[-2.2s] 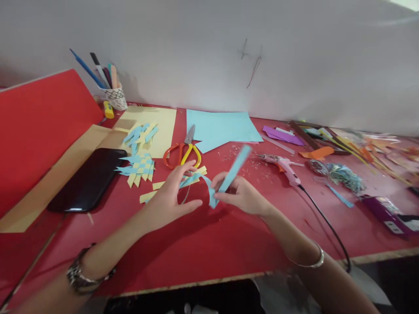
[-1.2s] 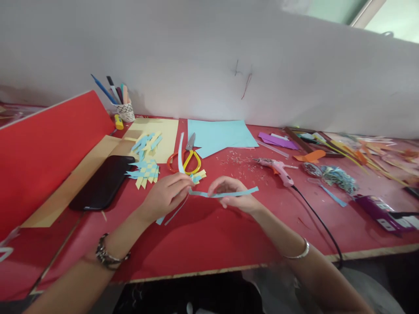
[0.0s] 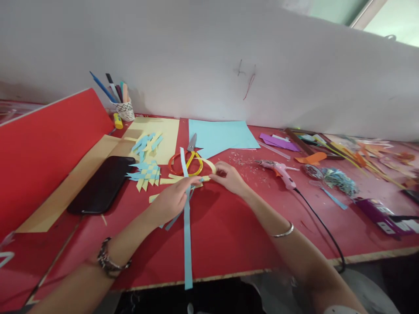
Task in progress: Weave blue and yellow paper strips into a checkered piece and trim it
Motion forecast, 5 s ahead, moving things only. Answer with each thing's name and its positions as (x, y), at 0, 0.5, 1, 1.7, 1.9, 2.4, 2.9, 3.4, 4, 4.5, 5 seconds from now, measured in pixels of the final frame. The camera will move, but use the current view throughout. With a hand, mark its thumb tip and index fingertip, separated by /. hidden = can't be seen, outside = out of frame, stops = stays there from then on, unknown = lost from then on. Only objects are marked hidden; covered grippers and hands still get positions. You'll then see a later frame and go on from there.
folded blue paper strip: (187, 214) (203, 201) (203, 188) (203, 191) (205, 191) (201, 185) (201, 187) (205, 183) (198, 186) (198, 182) (207, 188)
yellow paper strip: (207, 164) (233, 153) (239, 155) (219, 175) (225, 172) (209, 193) (205, 194) (203, 198) (203, 201) (209, 189) (205, 194)
left hand: (183, 193)/(202, 182) (188, 189)/(198, 190) (194, 195)/(197, 200) (195, 198)/(200, 201) (198, 199)/(199, 204) (206, 212)/(198, 205) (199, 210)/(206, 176) (200, 216)/(208, 179) (202, 215)/(205, 175) (199, 191)/(191, 191) (204, 197)/(199, 202)
right hand: (206, 176)/(214, 179) (236, 157)/(233, 162) (257, 161)/(257, 158) (232, 187)/(226, 197) (240, 184)/(237, 193) (217, 201)/(215, 203) (209, 203)/(210, 200) (203, 211)/(204, 208) (201, 211)/(204, 216) (209, 195)/(213, 201) (206, 206)/(216, 207)

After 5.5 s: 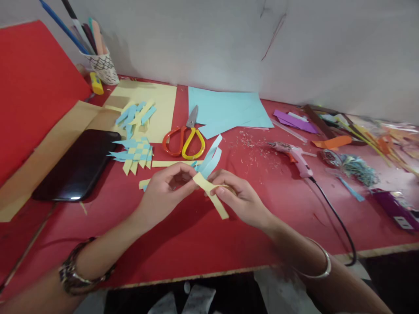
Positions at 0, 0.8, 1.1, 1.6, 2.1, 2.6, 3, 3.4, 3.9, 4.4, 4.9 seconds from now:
folded blue paper strip: (209, 162) (204, 156) (198, 147) (201, 157) (212, 168) (212, 167) (221, 162) (215, 162) (211, 161) (207, 168) (209, 168)
yellow paper strip: (211, 189) (186, 185) (185, 180) (183, 162) (178, 158) (203, 191) (199, 192) (200, 199) (202, 184) (205, 189) (203, 191)
left hand: (200, 179)/(197, 180) (201, 175)/(193, 174) (192, 167)/(187, 163) (193, 168)/(189, 171) (202, 179)/(202, 176) (196, 176)/(201, 176) (199, 182)/(205, 183) (196, 182)/(201, 183) (194, 183)/(200, 175) (201, 178)/(198, 182) (203, 182)/(200, 184)
right hand: (213, 187)/(212, 196) (213, 188)/(212, 185) (218, 182)/(216, 178) (218, 187)/(215, 187) (208, 190)/(210, 199) (208, 190)/(207, 186) (210, 191)/(220, 192) (196, 211)/(201, 200) (204, 191)/(204, 200) (207, 196)/(210, 208) (201, 194)/(208, 205)

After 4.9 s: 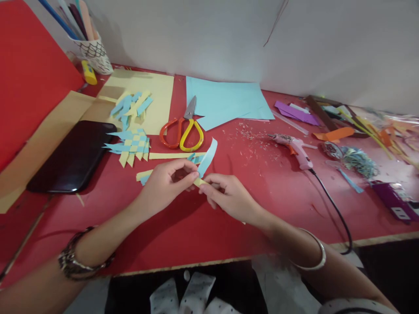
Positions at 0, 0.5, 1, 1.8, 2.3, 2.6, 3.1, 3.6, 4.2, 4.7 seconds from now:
folded blue paper strip: (207, 159) (203, 157) (204, 150) (207, 156) (206, 162) (204, 160) (204, 164) (204, 168) (203, 177) (204, 184)
yellow paper strip: (201, 182) (202, 180) (211, 182) (206, 179) (211, 184) (218, 190) (222, 190) (222, 191) (235, 197) (231, 201)
left hand: (200, 173)/(198, 176) (198, 171)/(195, 173) (197, 170)/(194, 172) (200, 174)/(207, 172) (200, 182)/(210, 181) (204, 191)/(207, 191) (201, 192)/(204, 195) (203, 220)/(208, 197) (211, 238)/(210, 202) (211, 236)/(211, 204)
right hand: (199, 185)/(206, 196) (205, 185)/(210, 197) (202, 193)/(201, 175) (207, 179)/(210, 190) (210, 184)/(211, 193) (209, 190)/(215, 201) (214, 192)/(216, 196) (226, 188)/(233, 193) (251, 172)/(255, 181) (193, 148)/(188, 153)

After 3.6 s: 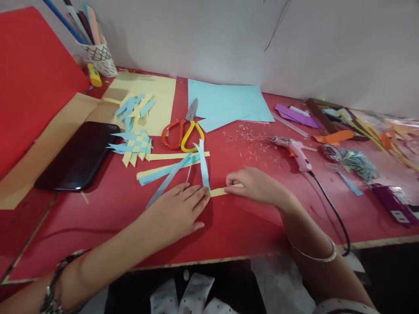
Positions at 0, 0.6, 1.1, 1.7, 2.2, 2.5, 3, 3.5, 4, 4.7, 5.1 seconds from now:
folded blue paper strip: (204, 168) (203, 177) (204, 183) stops
yellow paper strip: (221, 191) (234, 197) (229, 202) stops
yellow paper strip: (175, 156) (175, 156) (175, 156) (179, 155) (183, 154) (225, 139) (284, 110) (301, 107) (240, 159) (220, 167) (209, 173)
left hand: (203, 219)/(208, 197) (210, 237)/(209, 202) (210, 235)/(211, 204) (204, 218)/(211, 203) (203, 212)/(209, 203) (198, 210)/(206, 204) (203, 213)/(209, 204) (204, 215)/(211, 204) (204, 214)/(209, 205) stops
right hand: (225, 188)/(233, 193) (251, 174)/(254, 182) (193, 149)/(189, 154) (200, 160)/(200, 159) (202, 158)/(199, 161) (216, 133)/(217, 135) (276, 107)/(277, 113) (292, 106)/(287, 106) (219, 157)/(214, 166) (214, 165)/(212, 171) (203, 176)/(201, 180)

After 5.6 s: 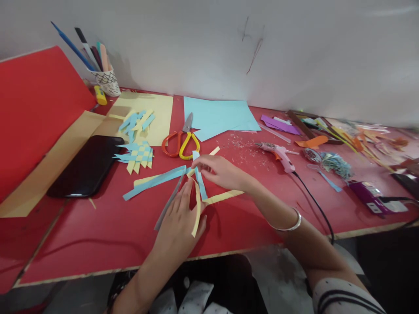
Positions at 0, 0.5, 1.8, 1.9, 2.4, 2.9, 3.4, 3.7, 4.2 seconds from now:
folded blue paper strip: (200, 182) (200, 182) (203, 176) (205, 179) (204, 188) (206, 192) (204, 190) (202, 186) (206, 195)
yellow paper strip: (196, 181) (193, 180) (193, 180) (193, 180) (193, 180) (193, 180) (193, 180) (193, 180) (200, 171)
left hand: (200, 211)/(204, 203) (199, 212)/(203, 207) (199, 211)/(203, 206) (199, 212)/(203, 206) (202, 212)/(207, 205) (202, 213)/(210, 205) (202, 215)/(211, 207) (201, 217)/(208, 212) (201, 215)/(213, 203)
right hand: (205, 170)/(190, 171) (209, 168)/(199, 170) (201, 166)/(202, 154) (207, 167)/(209, 153) (218, 187)/(216, 190) (225, 205)/(219, 210) (222, 228)/(214, 220) (207, 224)/(204, 200) (219, 177)/(209, 176)

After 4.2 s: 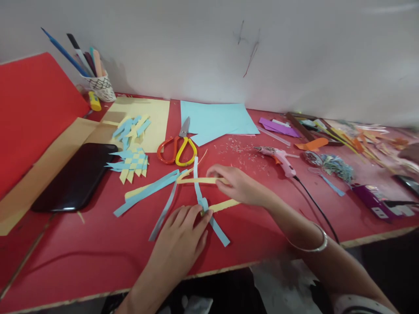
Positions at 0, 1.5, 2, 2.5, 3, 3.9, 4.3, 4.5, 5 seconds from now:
folded blue paper strip: (204, 204) (204, 204) (204, 204) (204, 204) (204, 204) (215, 210) (214, 206) (213, 199) (209, 181)
yellow paper strip: (225, 205) (225, 205) (225, 205) (225, 205) (225, 205) (235, 215) (230, 213) (229, 207) (222, 184)
yellow paper strip: (196, 180) (188, 161) (196, 170) (204, 173) (217, 185) (211, 193) (213, 189) (213, 182) (213, 173)
left hand: (198, 226)/(211, 212) (197, 226)/(211, 212) (198, 225)/(211, 212) (201, 225)/(211, 212) (211, 232)/(218, 218) (226, 251)/(218, 224) (222, 255)/(217, 220) (221, 246)/(215, 212) (210, 214)/(212, 190)
right hand: (217, 184)/(207, 183) (200, 159)/(199, 166) (202, 173)/(204, 173) (217, 173)/(220, 181) (231, 184)/(234, 190) (217, 201)/(217, 194) (227, 197)/(221, 198) (226, 188)/(220, 191) (221, 179)/(216, 174)

